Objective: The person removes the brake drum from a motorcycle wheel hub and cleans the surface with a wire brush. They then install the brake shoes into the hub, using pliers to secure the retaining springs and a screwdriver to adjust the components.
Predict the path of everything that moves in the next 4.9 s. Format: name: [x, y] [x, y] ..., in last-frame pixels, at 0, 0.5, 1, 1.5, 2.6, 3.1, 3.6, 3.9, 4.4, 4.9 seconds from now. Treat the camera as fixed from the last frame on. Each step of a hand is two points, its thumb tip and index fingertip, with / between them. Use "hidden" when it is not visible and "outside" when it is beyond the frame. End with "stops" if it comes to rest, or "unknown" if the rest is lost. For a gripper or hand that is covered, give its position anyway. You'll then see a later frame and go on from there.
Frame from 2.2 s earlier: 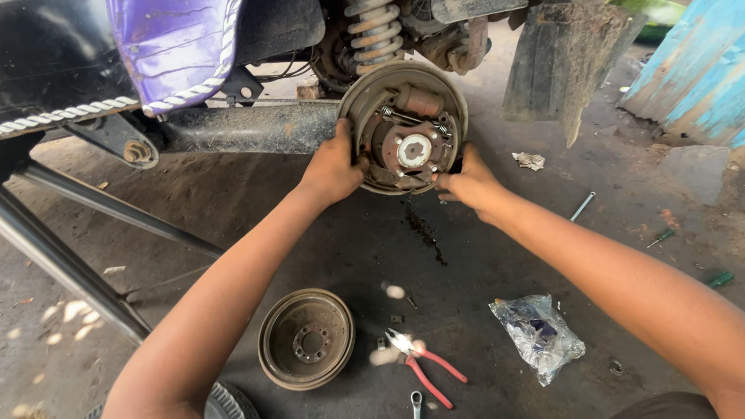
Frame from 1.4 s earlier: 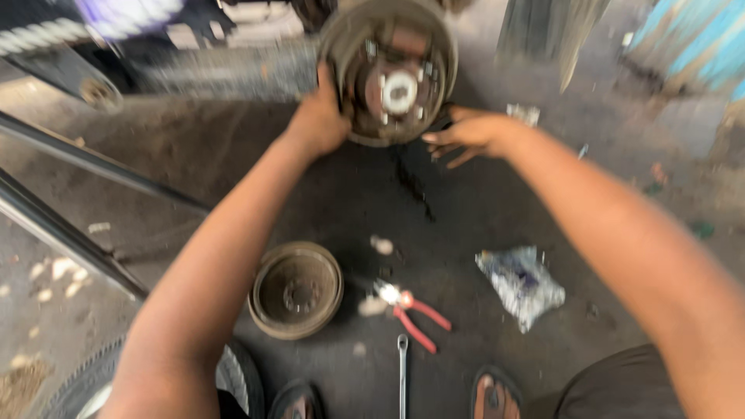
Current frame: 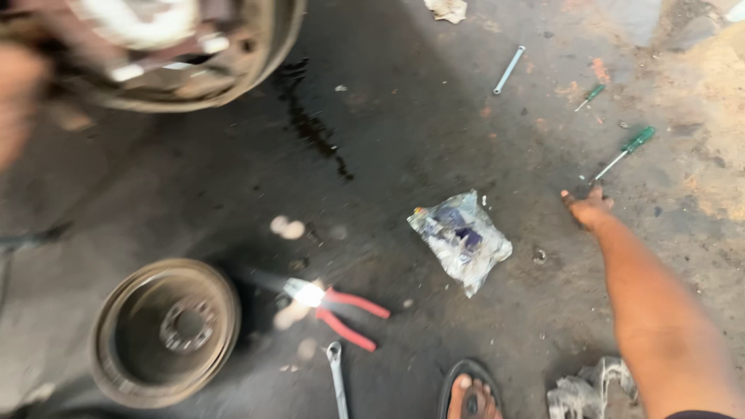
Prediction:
large green-handled screwdriver: [623, 154] [650, 166] [539, 223] [448, 189] [404, 105] [375, 103] [384, 140] [388, 86] [370, 83] [370, 92]
curved brake shoe: hidden hidden [269, 5] outside stops
right hand: [569, 189]/[599, 181] [621, 177]/[645, 190] [536, 231]/[527, 234] [484, 129]/[472, 147] [410, 110]/[428, 109] [376, 111]/[382, 126] [370, 155]/[398, 168] [377, 104]/[393, 86] [351, 84]/[369, 94] [359, 83]/[372, 106]

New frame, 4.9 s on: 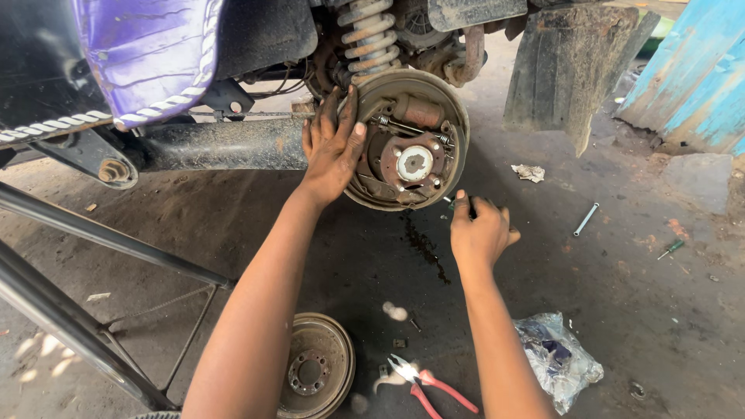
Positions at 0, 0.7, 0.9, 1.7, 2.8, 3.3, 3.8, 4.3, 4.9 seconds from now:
large green-handled screwdriver: [461, 204] [495, 203] [522, 180] [510, 186] [488, 192] [488, 177] [483, 176] [488, 173] [499, 185]
left hand: [364, 128]/[352, 90] [359, 125]/[351, 90] [359, 127]/[351, 92] [358, 129]/[351, 96] [355, 129]/[348, 95] stops
right hand: [459, 195]/[464, 211] [508, 187]/[507, 207] [539, 168]/[539, 186] [523, 172]/[529, 194] [486, 202]/[486, 189] [488, 189]/[489, 172] [479, 186]/[483, 169] [487, 169]/[506, 175] [496, 190]/[505, 183]

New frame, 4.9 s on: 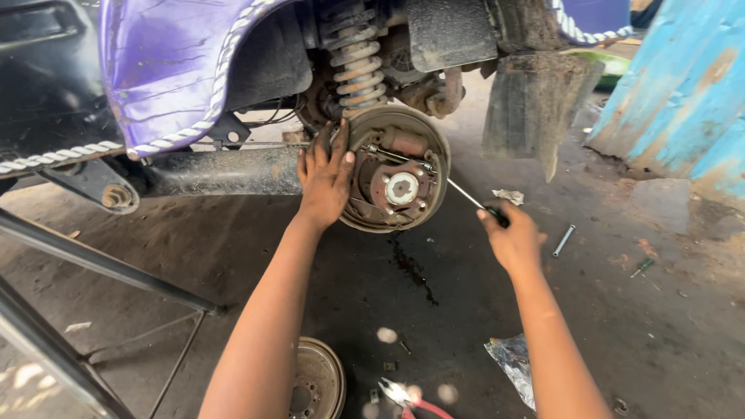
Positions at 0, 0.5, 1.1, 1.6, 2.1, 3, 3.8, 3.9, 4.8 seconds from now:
large green-handled screwdriver: [483, 207] [451, 187] [443, 179] [503, 219] [365, 290] [382, 321] [474, 234] [475, 242] [488, 299]
left hand: [349, 155]/[343, 124] [350, 159]/[345, 129] [349, 158]/[344, 127] [358, 166]/[353, 137] [346, 242]/[373, 254] [364, 181]/[355, 161] [369, 172]/[359, 148] [368, 182]/[360, 156] [365, 187]/[349, 159]
right hand: [480, 212]/[488, 205] [450, 187]/[444, 183] [455, 187]/[450, 186] [508, 227]/[511, 224] [373, 297]/[369, 288] [385, 324]/[378, 332] [477, 247]/[480, 241] [477, 249]/[481, 245] [483, 304]/[477, 294]

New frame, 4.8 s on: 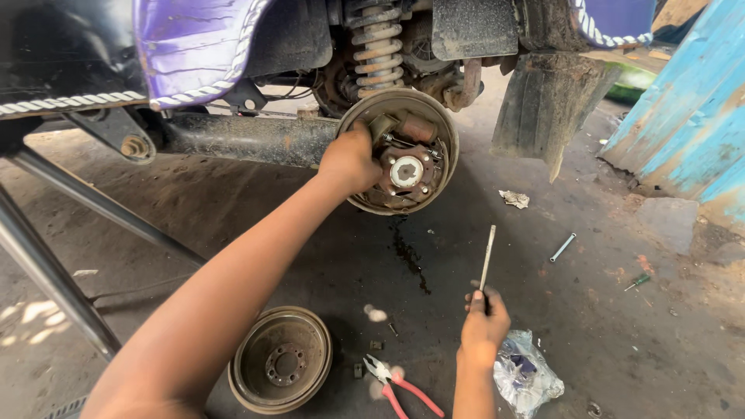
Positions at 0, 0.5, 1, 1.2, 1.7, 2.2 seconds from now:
large green-handled screwdriver: [482, 287] [493, 300] [444, 351] [442, 374] stops
right hand: [477, 294]/[473, 285] [487, 305]/[483, 295] [445, 345]/[457, 342] [446, 276]/[458, 273] [438, 173]/[452, 157] [436, 172]/[440, 153]

